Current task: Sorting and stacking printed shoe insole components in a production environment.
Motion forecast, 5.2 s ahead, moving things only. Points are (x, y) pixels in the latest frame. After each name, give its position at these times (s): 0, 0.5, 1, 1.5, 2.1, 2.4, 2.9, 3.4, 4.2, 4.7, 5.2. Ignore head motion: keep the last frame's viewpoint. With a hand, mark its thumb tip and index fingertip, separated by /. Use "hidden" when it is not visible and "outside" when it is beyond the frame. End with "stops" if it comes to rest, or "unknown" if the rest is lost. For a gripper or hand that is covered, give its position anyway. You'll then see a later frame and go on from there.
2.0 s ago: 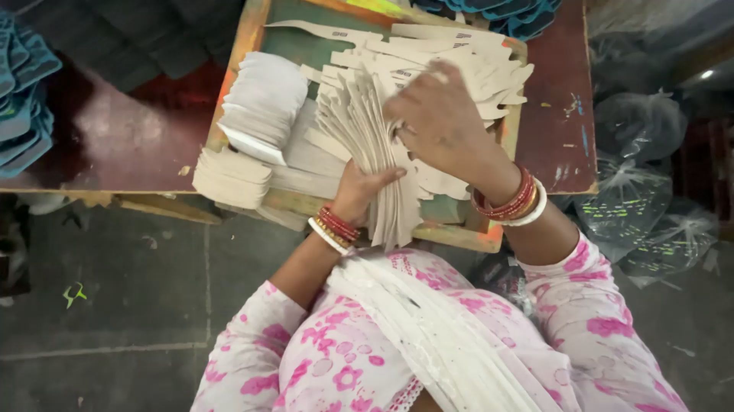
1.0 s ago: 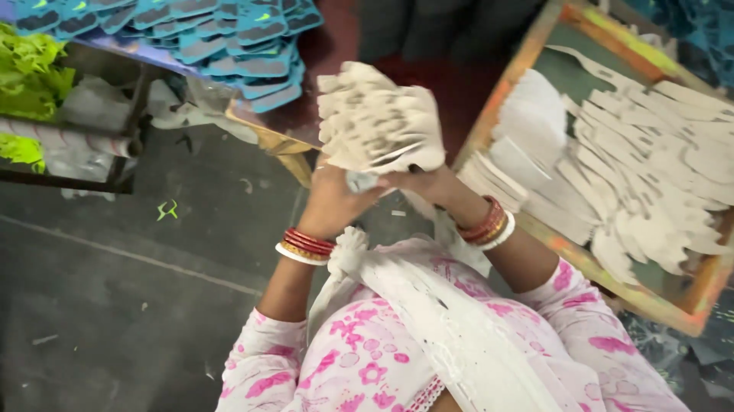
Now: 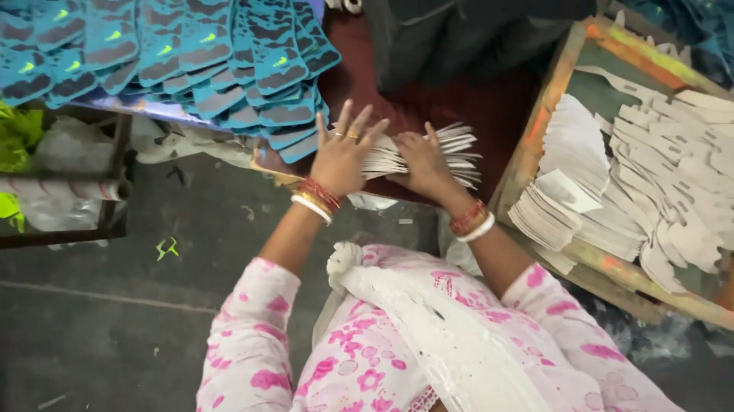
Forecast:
bundle of beige die-cut pieces: (407, 154) (394, 162) (407, 151) (415, 152) (402, 157) (404, 153) (399, 162) (412, 152) (401, 162) (398, 174) (418, 169)
left hand: (361, 171)/(384, 120) (356, 172)/(370, 138) (376, 166)/(377, 110) (376, 163)/(383, 133) (366, 167)/(382, 133) (384, 174)/(370, 113) (359, 175)/(367, 124) (395, 190)/(368, 117) (375, 175)/(368, 118) (373, 182)/(372, 150) (384, 179)/(377, 147)
right hand: (389, 179)/(391, 139) (411, 177)/(417, 146) (434, 172)/(448, 127) (406, 201)/(420, 143) (432, 178)/(430, 139) (432, 171)/(441, 130) (441, 177)/(453, 135) (379, 169)/(384, 137) (404, 172)/(402, 148) (399, 182)/(400, 160) (437, 293)/(408, 268)

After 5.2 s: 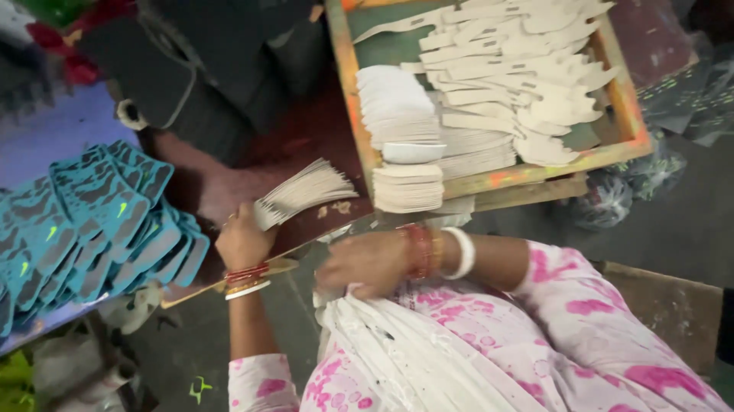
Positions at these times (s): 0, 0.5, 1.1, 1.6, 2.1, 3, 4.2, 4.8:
bundle of beige die-cut pieces: (298, 195) (274, 213) (244, 259) (177, 171) outside (341, 5) (321, 5) (321, 5)
long beige printed piece: (413, 22) (413, 22) (355, 15) (395, 51) (425, 60) (432, 75) (401, 43) (379, 52)
left hand: (278, 224)/(250, 205) (259, 255)/(228, 246) (238, 306)/(195, 312) (165, 219)/(106, 215) outside (316, 29)/outside (329, 137)/(303, 103) (321, 126)/(303, 97)
right hand: (358, 292)/(320, 290) (515, 99)/(508, 88) (364, 21)/(357, 1) (414, 77)/(400, 42) (444, 99)/(447, 66) (443, 87)/(429, 49) (412, 57)/(416, 29) (366, 96)/(364, 80)

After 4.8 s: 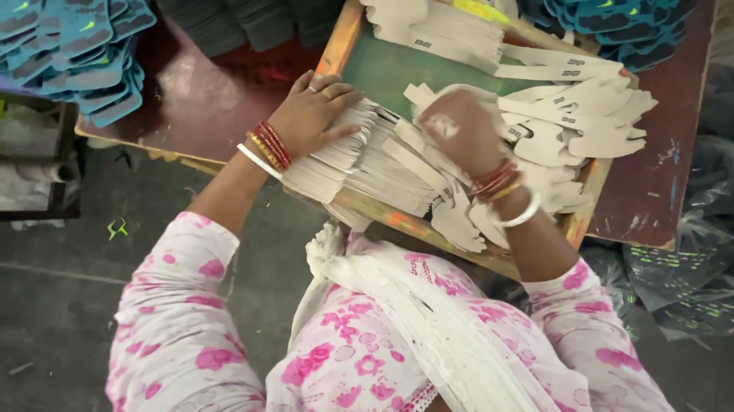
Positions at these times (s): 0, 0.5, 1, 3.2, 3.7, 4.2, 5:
small white paper slip: hidden hidden hidden (380, 58) (396, 53) (374, 160) (371, 184)
long beige printed piece: (450, 101) (443, 86) stops
left hand: (356, 132)/(358, 94) (362, 107)/(352, 93) (364, 104)/(355, 94) (358, 77)/(357, 69) (366, 52)/(368, 51) (356, 183)/(360, 175) (273, 150)/(240, 131)
right hand: (414, 135)/(422, 120) (361, 181)/(364, 176) (358, 179)/(362, 176) unknown

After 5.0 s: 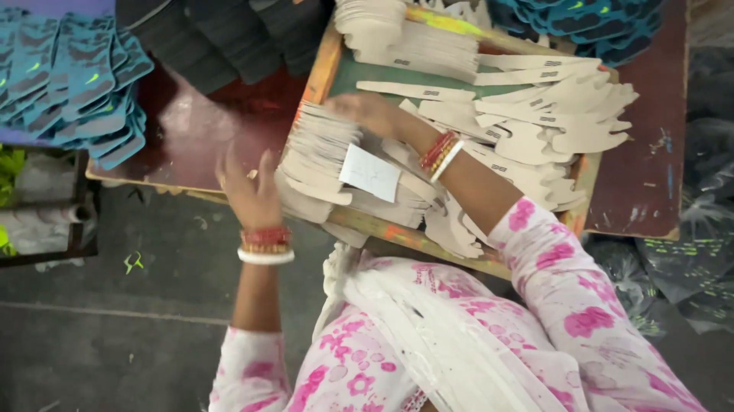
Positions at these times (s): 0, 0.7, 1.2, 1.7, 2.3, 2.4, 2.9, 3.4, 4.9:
thick stack of beige die-cut pieces: (344, 169) (318, 156) (307, 151) (318, 152) (374, 135) stops
fanned bunch of beige die-cut pieces: hidden hidden hidden hidden hidden hidden hidden (321, 118) (361, 105)
left hand: (273, 158)/(241, 143) (317, 173)/(292, 154) (315, 172)/(267, 150) (352, 149)/(337, 111) (357, 148)/(338, 103) (367, 148)/(349, 101) (368, 141)/(358, 106) (347, 139)/(342, 122) (379, 112)/(386, 137)
right hand: (332, 99)/(334, 115) (332, 139)/(329, 104) (331, 150)/(328, 105) (342, 170)/(349, 120) (573, 67)/(569, 59) (562, 68)/(555, 63) (545, 137)/(549, 118) (542, 99)/(534, 86) (553, 105)/(557, 97)

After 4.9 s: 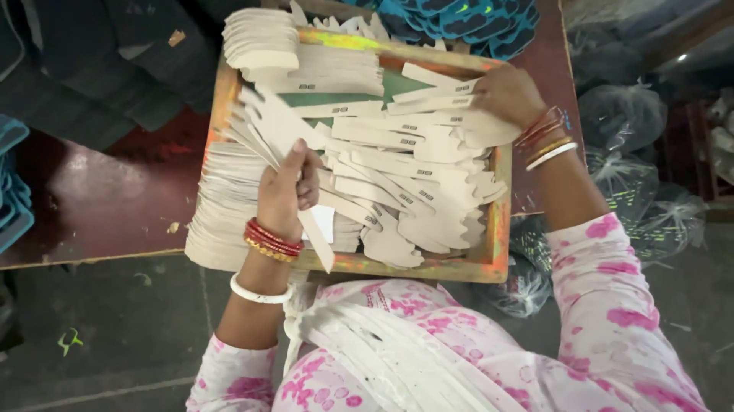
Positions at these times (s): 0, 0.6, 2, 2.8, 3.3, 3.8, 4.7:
fanned bunch of beige die-cut pieces: (281, 143) (274, 124) (246, 129) (251, 136) (248, 136) (322, 163) (250, 169)
left hand: (301, 146)/(315, 169) (301, 129)/(315, 146) (281, 143)/(298, 156) (273, 156)/(280, 171) (280, 155)/(288, 163) (342, 195)/(349, 193) (283, 190)/(291, 198)
right hand: (474, 99)/(476, 91) (493, 72)/(493, 63) (453, 113)/(454, 109) (429, 126)/(435, 113) (425, 133)/(416, 127) (481, 81)/(468, 65) (465, 89)/(459, 80)

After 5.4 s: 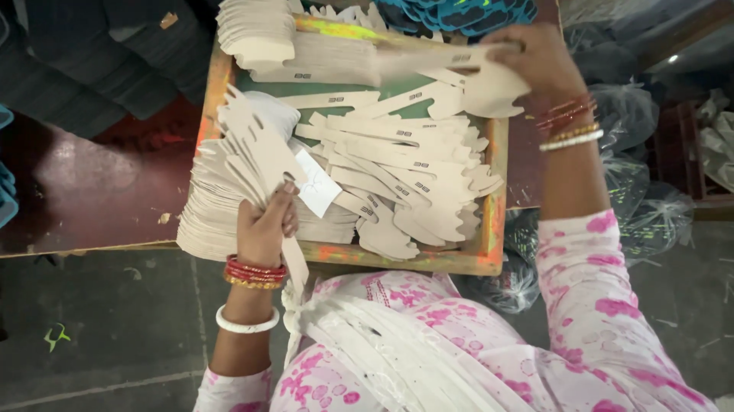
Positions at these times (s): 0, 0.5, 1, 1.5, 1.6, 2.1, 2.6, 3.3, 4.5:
fanned bunch of beige die-cut pieces: (262, 158) (237, 147) (335, 137) (218, 160) (208, 162) (211, 160) (221, 135) (256, 157) (245, 134)
long beige printed piece: (336, 98) (336, 98) (333, 96) (332, 94) (331, 91) (414, 76) (418, 118) hidden hidden
left hand: (291, 187)/(295, 195) (279, 173)/(286, 181) (372, 185)/(362, 176) (231, 172)/(258, 180) (228, 179)/(253, 187) (234, 178)/(256, 186) (266, 153)/(279, 161) (261, 170)/(282, 179) (252, 157)/(273, 167)
right hand: (483, 69)/(483, 59) (511, 76)/(513, 66) (368, 140)/(361, 119) (345, 91)/(347, 83) (342, 84)/(347, 79) (431, 67)/(427, 52) (440, 93)/(439, 86) (439, 151)/(449, 140) (429, 157)/(430, 146)

